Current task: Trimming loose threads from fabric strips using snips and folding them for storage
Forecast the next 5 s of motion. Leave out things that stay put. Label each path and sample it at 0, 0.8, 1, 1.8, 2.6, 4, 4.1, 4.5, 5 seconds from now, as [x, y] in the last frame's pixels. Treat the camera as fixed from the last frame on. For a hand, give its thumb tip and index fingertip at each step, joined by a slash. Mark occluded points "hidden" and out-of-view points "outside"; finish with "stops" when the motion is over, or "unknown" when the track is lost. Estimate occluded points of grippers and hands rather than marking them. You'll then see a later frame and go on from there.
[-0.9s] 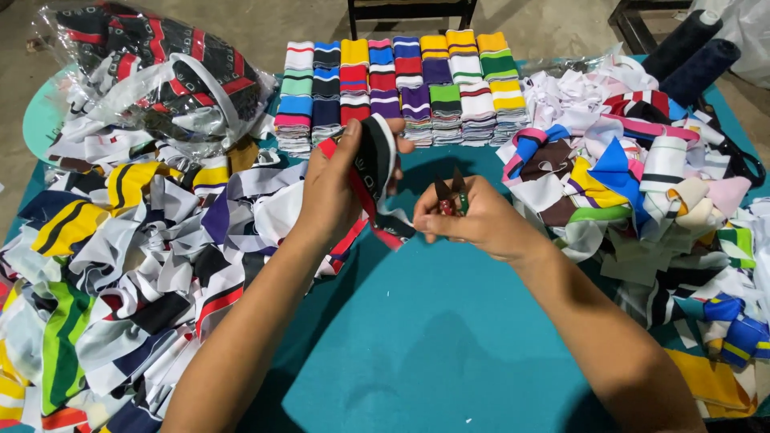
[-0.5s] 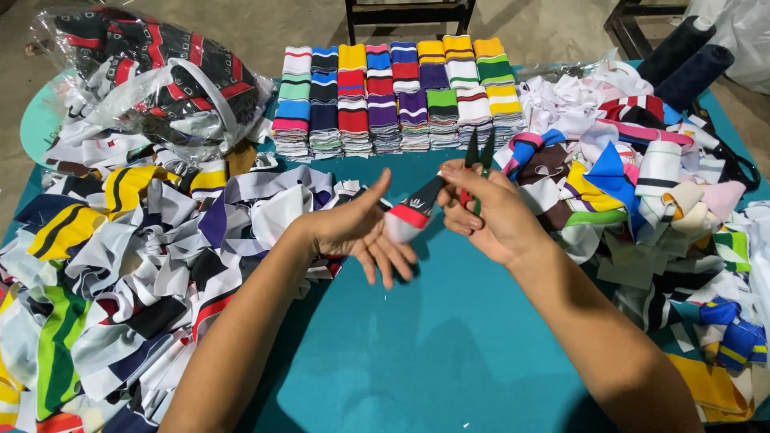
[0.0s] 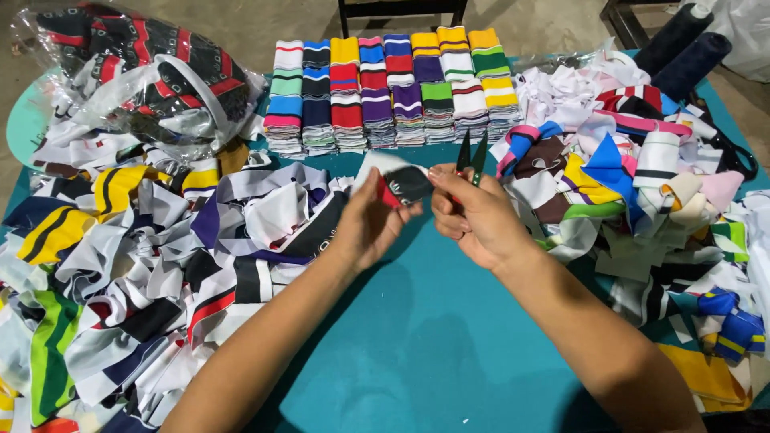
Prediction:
black, red and white fabric strip: [395, 185] [428, 241] [425, 235] [408, 208] [394, 199] stops
thread snips with red and green handles: [469, 166] [438, 187] [436, 189] [467, 159] [422, 203] stops
left hand: [377, 167]/[411, 170] [458, 264]/[427, 283] [457, 248]/[435, 276] [427, 194]/[421, 217] [407, 190]/[409, 188] [416, 195]/[414, 188] [419, 196]/[415, 189] [418, 193]/[414, 188] [425, 199]/[417, 194]
right hand: [429, 173]/[428, 177] [411, 192]/[418, 205] [412, 211]/[416, 206] [477, 133]/[446, 156] [431, 201]/[419, 221] [431, 199]/[423, 224] stops

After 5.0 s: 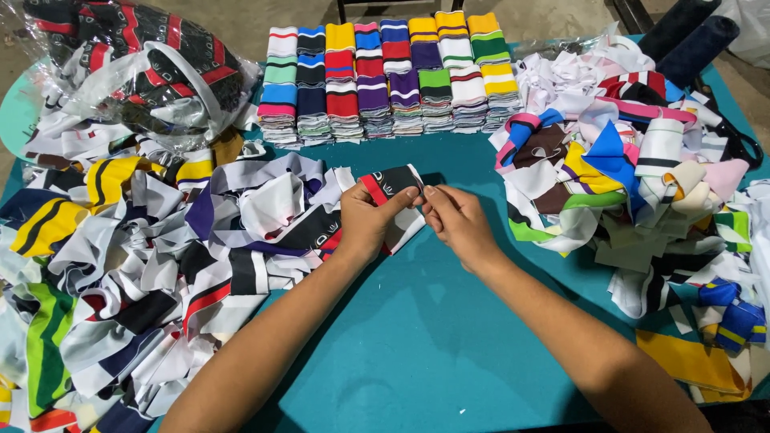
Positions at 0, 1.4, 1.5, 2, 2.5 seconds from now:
left hand: [420, 191]/[413, 185] [420, 197]/[408, 184] [419, 198]/[408, 185] [423, 200]/[410, 188] [427, 204]/[412, 188]

